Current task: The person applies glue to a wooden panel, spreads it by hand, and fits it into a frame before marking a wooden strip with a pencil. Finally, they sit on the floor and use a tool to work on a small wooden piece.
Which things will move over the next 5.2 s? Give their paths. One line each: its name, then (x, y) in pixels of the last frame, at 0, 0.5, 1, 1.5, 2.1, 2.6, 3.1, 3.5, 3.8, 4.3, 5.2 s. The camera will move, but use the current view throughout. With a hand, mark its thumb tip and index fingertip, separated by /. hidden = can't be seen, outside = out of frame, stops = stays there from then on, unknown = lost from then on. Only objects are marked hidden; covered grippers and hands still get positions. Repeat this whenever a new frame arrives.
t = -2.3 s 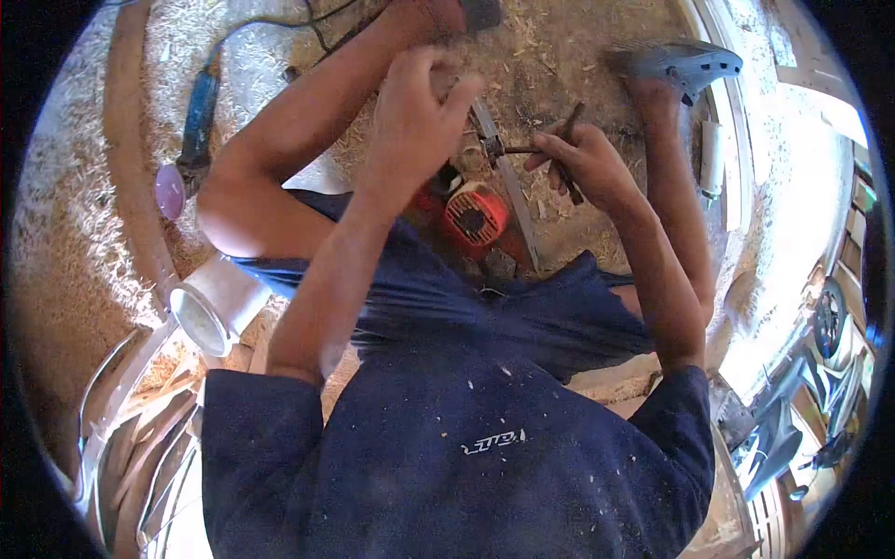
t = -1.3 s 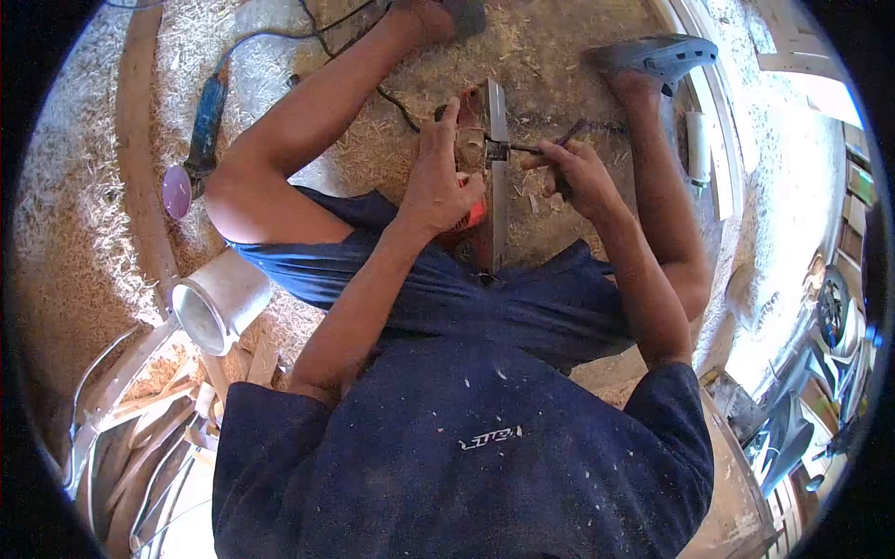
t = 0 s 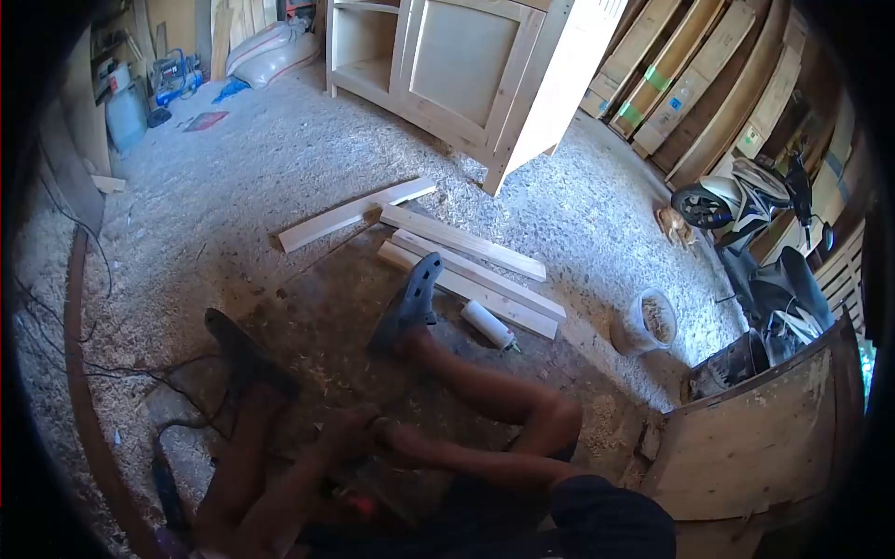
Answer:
left hand: (380, 425)/(373, 418) (382, 432)/(375, 421) (354, 462)/(316, 441) (349, 469)/(316, 461) (346, 473)/(315, 463) (348, 471)/(316, 461) (347, 472)/(317, 463) (354, 416)/(344, 401) (403, 427)/(395, 423) (388, 418)/(379, 401) (341, 464)/(310, 453)
right hand: (372, 448)/(367, 436) (387, 456)/(368, 446) (390, 435)/(382, 424) (372, 445)/(377, 450) (375, 453)/(373, 452) (378, 450)/(371, 446) (378, 446)/(382, 454) (377, 446)/(382, 461) (381, 441)/(385, 431) (393, 455)/(365, 446) (380, 441)/(381, 447)

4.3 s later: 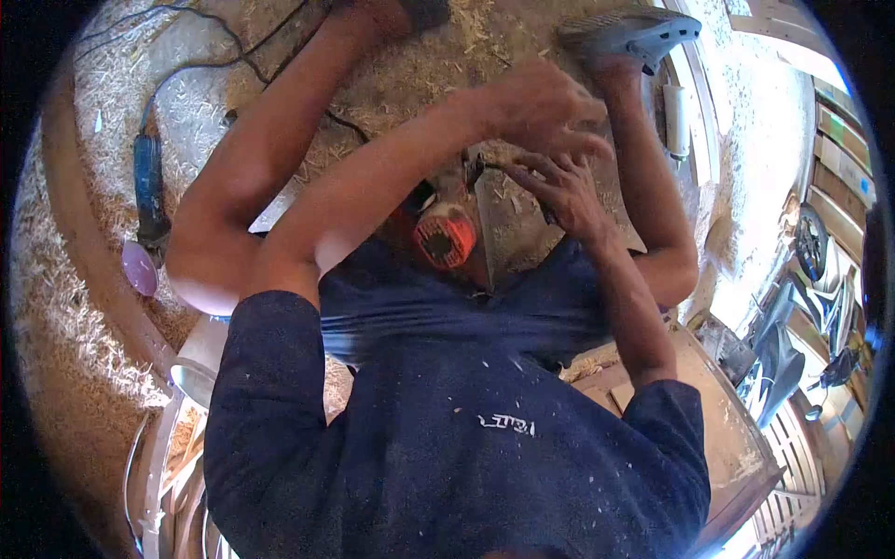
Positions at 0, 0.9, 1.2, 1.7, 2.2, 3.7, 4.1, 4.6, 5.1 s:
left hand: (599, 157)/(588, 120) (467, 173)/(427, 135) (457, 177)/(421, 142) (475, 176)/(431, 133) (462, 184)/(428, 150) (467, 195)/(425, 159) (458, 186)/(423, 153) stops
right hand: (529, 188)/(508, 158) (528, 161)/(517, 167) (538, 187)/(524, 169) (488, 169)/(477, 158) (482, 181)/(463, 163) (475, 174)/(473, 157) (474, 170)/(473, 153) (478, 174)/(476, 157) (475, 178)/(474, 158)

